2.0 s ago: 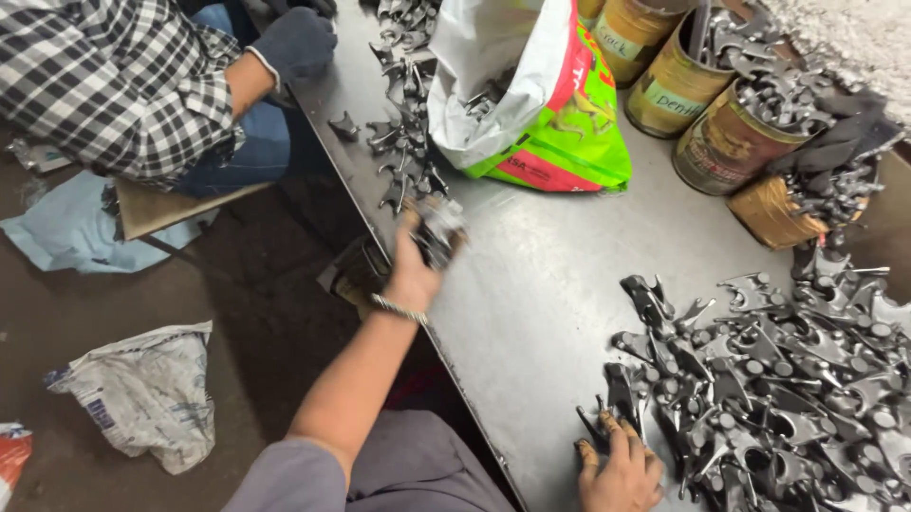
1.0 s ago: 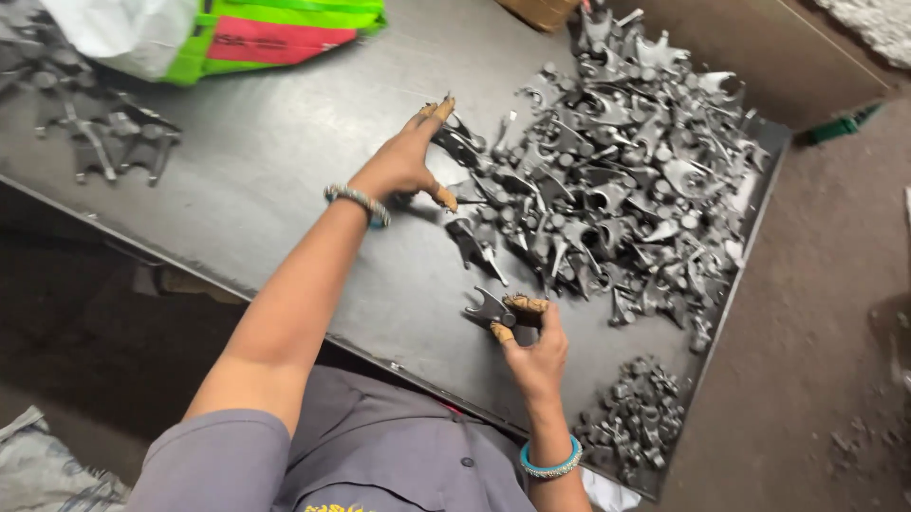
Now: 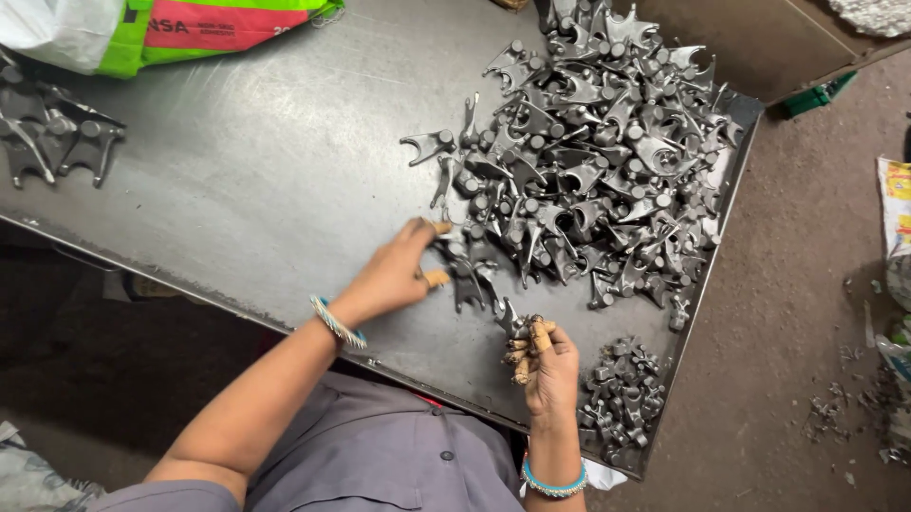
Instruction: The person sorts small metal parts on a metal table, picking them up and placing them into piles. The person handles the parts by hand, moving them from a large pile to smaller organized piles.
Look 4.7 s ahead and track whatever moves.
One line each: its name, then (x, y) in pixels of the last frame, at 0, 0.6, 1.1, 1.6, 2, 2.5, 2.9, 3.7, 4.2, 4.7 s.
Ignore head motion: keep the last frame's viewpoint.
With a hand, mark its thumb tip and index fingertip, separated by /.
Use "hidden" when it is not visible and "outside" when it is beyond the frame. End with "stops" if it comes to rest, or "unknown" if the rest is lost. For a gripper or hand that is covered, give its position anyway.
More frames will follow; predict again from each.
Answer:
metal shift fork: (517, 326) (466, 309) hidden hidden hidden hidden hidden hidden hidden hidden
bunch of metal shift forks: hidden hidden hidden (413, 287) (415, 265) (433, 293) (416, 297) (444, 329) (388, 287) (433, 314)
metal shift fork: hidden hidden hidden hidden hidden hidden hidden (454, 256) (452, 262) (502, 307)
left hand: (445, 277)/(448, 225) (436, 290)/(427, 256) (446, 301)/(441, 286) (441, 283)/(446, 273) (430, 283)/(421, 242) (456, 295)/(456, 288) (421, 267)/(434, 261) (450, 292)/(469, 295) (370, 242)/(405, 252) (419, 276)/(453, 286)
right hand: (539, 327)/(532, 327) (468, 342)/(500, 314) (473, 339)/(502, 315) (502, 301)/(516, 287) (494, 313)/(531, 295) (517, 316)/(529, 291) (456, 312)/(473, 274) (505, 327)/(506, 304) (466, 282)/(465, 253) (533, 316)/(520, 307)

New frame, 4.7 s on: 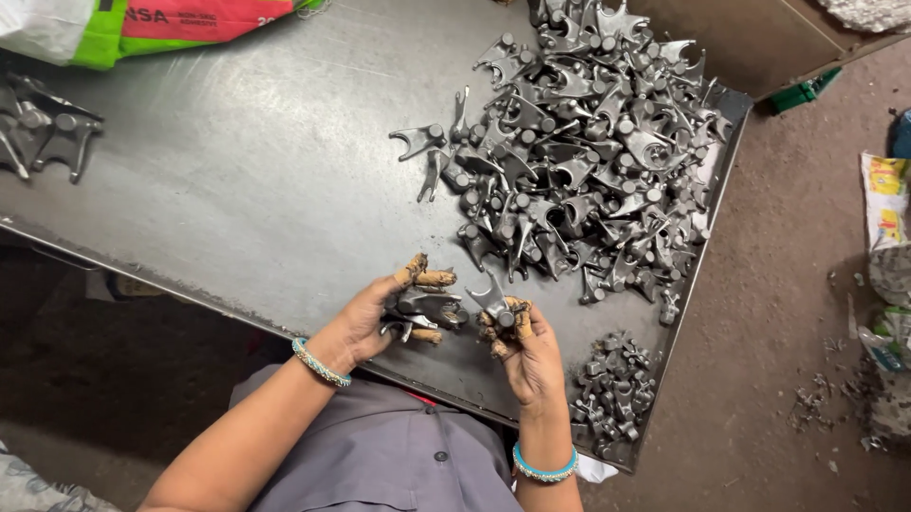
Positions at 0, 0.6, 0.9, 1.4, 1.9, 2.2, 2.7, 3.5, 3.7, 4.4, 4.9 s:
bunch of metal shift forks: (423, 310) (427, 301) (388, 279) (406, 303) (373, 275) (160, 160) outside hidden hidden hidden hidden
metal shift fork: (492, 303) (436, 291) hidden hidden hidden hidden hidden hidden hidden hidden hidden
metal shift fork: hidden hidden (452, 308) (497, 305) hidden hidden hidden hidden hidden hidden hidden
metal shift fork: (478, 245) (478, 245) (478, 245) (478, 245) (467, 249) (460, 227) (462, 232) (516, 323) (508, 327) (486, 334) (473, 331)
cluster of metal shift forks: hidden hidden hidden hidden hidden hidden (464, 139) (474, 139) (474, 162) (447, 216) (447, 216)
left hand: (408, 272)/(442, 282) (408, 262)/(442, 270) (365, 249)/(405, 242) (401, 266)/(431, 262) (351, 248)/(401, 237) (93, 102)/(121, 88) outside (513, 189)/(508, 134) (503, 205)/(493, 161) (452, 318)/(457, 297) (446, 312)/(455, 314)
right hand: (523, 312)/(511, 303) (473, 309)/(476, 293) (446, 323)/(467, 295) (511, 321)/(503, 303) (462, 266)/(468, 240) (465, 246)/(458, 207) (466, 243)/(461, 218) (530, 334)/(557, 309) (531, 342)/(551, 310) (507, 348)/(523, 315) (487, 348)/(487, 334)

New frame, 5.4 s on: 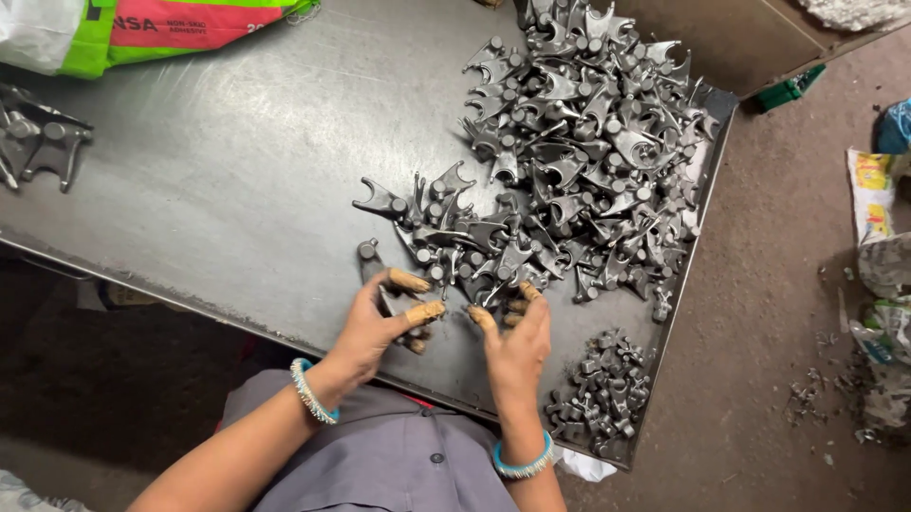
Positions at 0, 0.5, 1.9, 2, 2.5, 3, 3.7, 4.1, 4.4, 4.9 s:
bunch of metal shift forks: (400, 310) (360, 264) (403, 305) (403, 305) (404, 309) (410, 315) (412, 319) (433, 329) (428, 329) (424, 330)
metal shift fork: hidden hidden hidden hidden hidden (515, 289) (528, 317) (502, 312) (497, 304) (511, 298)
left hand: (430, 306)/(424, 286) (381, 286)/(353, 235) (400, 275)/(429, 272) (401, 277)/(428, 270) (396, 271)/(434, 283) (398, 274)/(434, 280) (403, 276)/(439, 286) (434, 297)/(458, 298) stops
right hand: (483, 314)/(521, 293) (511, 314)/(538, 293) (504, 347)/(530, 333) (501, 352)/(530, 335) (528, 334)/(525, 320) (507, 305)/(532, 282) (548, 329)/(535, 320) (532, 318)/(517, 313) (525, 314)/(519, 306) (528, 318)/(524, 307)

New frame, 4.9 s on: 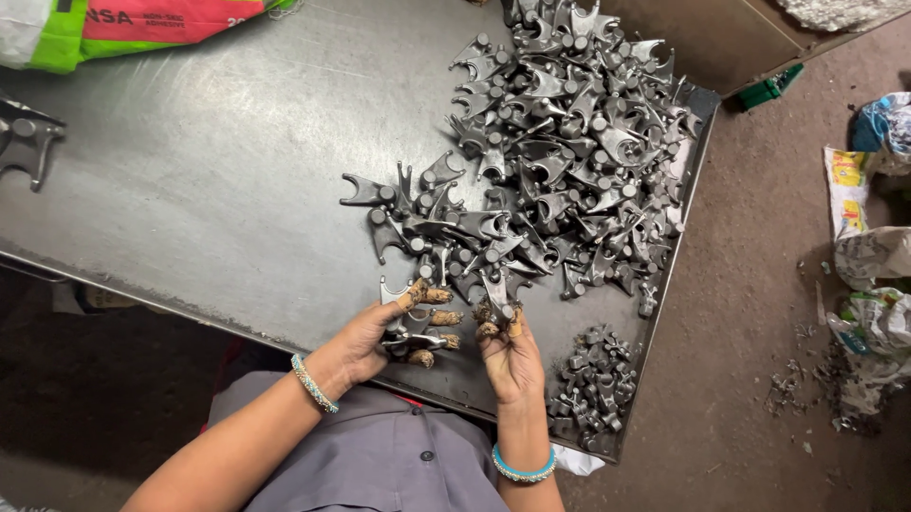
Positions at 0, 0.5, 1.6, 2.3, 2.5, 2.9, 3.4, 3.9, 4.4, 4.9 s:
bunch of metal shift forks: (410, 329) (416, 336) (389, 314) outside outside hidden hidden hidden hidden hidden
metal shift fork: hidden hidden (479, 294) (468, 260) (466, 265) (461, 318) (443, 310) (386, 303) hidden hidden
metal shift fork: hidden hidden hidden hidden hidden hidden hidden (439, 266) (465, 313) (439, 324)
left hand: (413, 294)/(440, 298) (407, 298)/(437, 305) (362, 273)/(400, 278) outside outside (359, 260)/(356, 240) (415, 297)/(421, 299) (389, 266)/(400, 260) (389, 305)/(408, 273) (393, 308)/(417, 292)
right hand: (515, 316)/(511, 304) (502, 293)/(522, 273) (463, 292)/(473, 271) (464, 271)/(468, 244) (459, 278)/(464, 250) (474, 329)/(482, 294) (467, 314)/(465, 302) (438, 270)/(457, 256) (482, 329)/(497, 311) (418, 325)/(438, 299)

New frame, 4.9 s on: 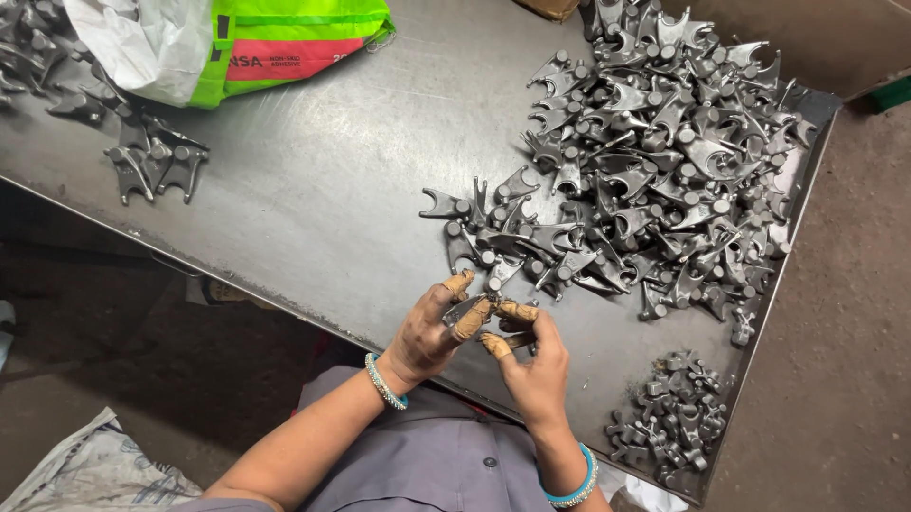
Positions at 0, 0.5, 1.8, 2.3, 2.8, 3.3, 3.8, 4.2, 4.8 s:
metal shift fork: hidden hidden (541, 330) (554, 336) (493, 333) (484, 336) (487, 344) hidden hidden
metal shift fork: hidden hidden hidden hidden hidden (582, 303) (593, 319) (552, 341) hidden
bunch of metal shift forks: hidden hidden hidden hidden hidden hidden hidden (506, 351) (479, 340)
left hand: (465, 317)/(489, 303) (494, 348)/(497, 310) (451, 265)/(465, 207) (478, 301)/(469, 267) (487, 291)/(511, 310) (478, 292)/(497, 307) (488, 303)/(502, 305) (495, 306)/(522, 316) (483, 303)/(503, 307)
right hand: (489, 336)/(510, 311) (506, 328)/(523, 318) (525, 345)/(552, 315) (568, 329)/(578, 309) (551, 292)/(593, 276) (572, 318)/(609, 305) (617, 337)/(605, 327) (589, 322)/(568, 319) (553, 323)/(573, 298)

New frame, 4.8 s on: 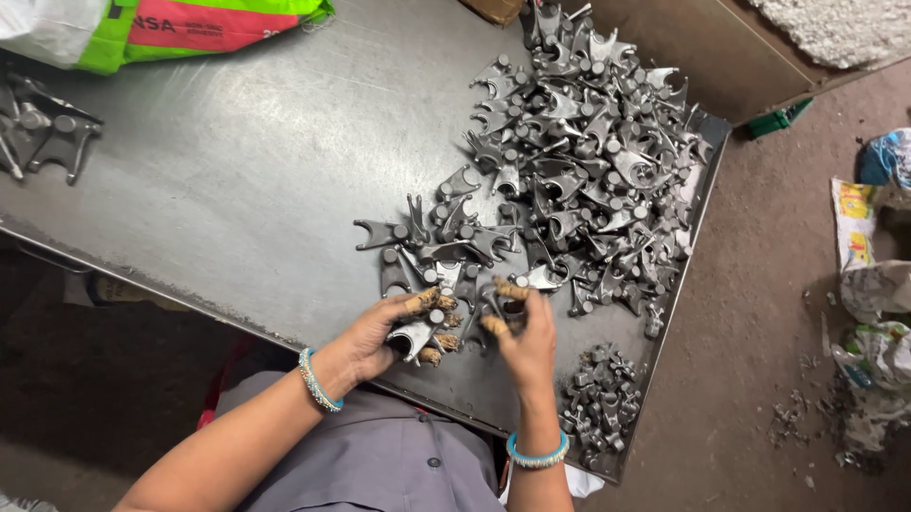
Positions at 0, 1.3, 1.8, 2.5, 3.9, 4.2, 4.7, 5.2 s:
bunch of metal shift forks: (419, 334) (441, 354) (438, 355) (413, 317) outside outside hidden hidden
metal shift fork: (501, 302) (489, 324) (483, 323) hidden hidden hidden hidden hidden
metal shift fork: hidden hidden hidden hidden (440, 305) (467, 322) (507, 327) (534, 344)
left hand: (422, 297)/(442, 301) (453, 307)/(467, 317) (450, 310)/(467, 311) (406, 277)/(427, 282) (181, 137)/(97, 103) (363, 288)/(361, 215) (398, 283)/(395, 226) (404, 271)/(405, 217)
right hand: (488, 316)/(507, 292) (517, 330)/(519, 303) (519, 321)/(501, 325) (463, 342)/(500, 326) (424, 328)/(447, 316) (462, 346)/(480, 336) (528, 351)/(520, 341) (552, 365)/(550, 357)

